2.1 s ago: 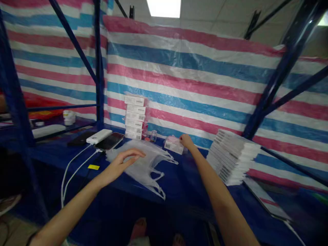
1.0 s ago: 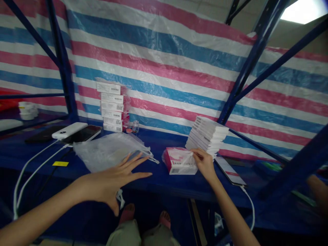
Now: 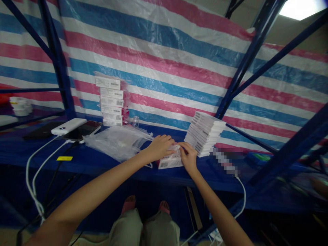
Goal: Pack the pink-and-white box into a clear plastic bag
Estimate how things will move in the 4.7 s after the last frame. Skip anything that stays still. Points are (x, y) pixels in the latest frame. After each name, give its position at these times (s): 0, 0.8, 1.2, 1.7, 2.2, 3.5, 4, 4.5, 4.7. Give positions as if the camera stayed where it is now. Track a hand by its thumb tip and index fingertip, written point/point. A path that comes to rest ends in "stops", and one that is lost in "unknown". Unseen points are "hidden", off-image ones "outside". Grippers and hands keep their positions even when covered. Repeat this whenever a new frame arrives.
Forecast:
pink-and-white box: (171, 158) (171, 158) (171, 158) (171, 158) (171, 158) (171, 149) (177, 127) (164, 125) (157, 125)
clear plastic bag: (172, 154) (179, 150) (174, 157) (174, 164) (170, 163) (174, 152) stops
left hand: (175, 151)/(175, 145) (148, 136)/(148, 130) (166, 154)/(165, 154) (151, 161)/(153, 163) unknown
right hand: (181, 147)/(176, 145) (205, 154)/(206, 149) (177, 155)/(175, 154) (192, 165)/(192, 168) (182, 148)/(180, 148) (173, 157)/(166, 139) (176, 131)/(178, 118) (164, 128)/(167, 116) (159, 127)/(162, 115)

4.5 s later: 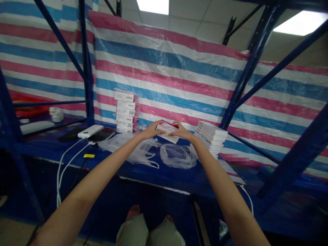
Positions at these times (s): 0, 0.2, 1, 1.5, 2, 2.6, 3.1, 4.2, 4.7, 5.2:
pink-and-white box: (168, 131) (162, 131) (167, 132) (166, 142) stops
clear plastic bag: (178, 156) (178, 156) (178, 156) (178, 155) (173, 139) (173, 150) (176, 149) (168, 146) (162, 143) (154, 144)
left hand: (165, 132)/(164, 122) (159, 133)/(160, 124) (164, 138)/(167, 137) (158, 132)/(161, 132) (164, 141)/(163, 132) (174, 146)/(169, 139) (170, 147)/(170, 139) (154, 128)/(153, 132) (143, 120)/(144, 123) unknown
right hand: (169, 134)/(172, 124) (165, 134)/(168, 123) (170, 139)/(169, 133) (162, 154)/(164, 154) (177, 125)/(174, 122) (174, 136)/(172, 131) (178, 138)/(178, 134) (187, 141)/(187, 139) (198, 136)/(198, 135) (154, 159)/(156, 148)

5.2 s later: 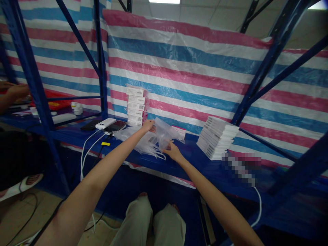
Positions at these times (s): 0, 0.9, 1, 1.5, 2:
clear plastic bag: (163, 135) (167, 135) (169, 137) (167, 141) (172, 142)
right hand: (162, 150)/(164, 140) (177, 145)/(172, 141) (177, 145)/(173, 141) (173, 147)/(168, 145) (175, 149)/(169, 146)

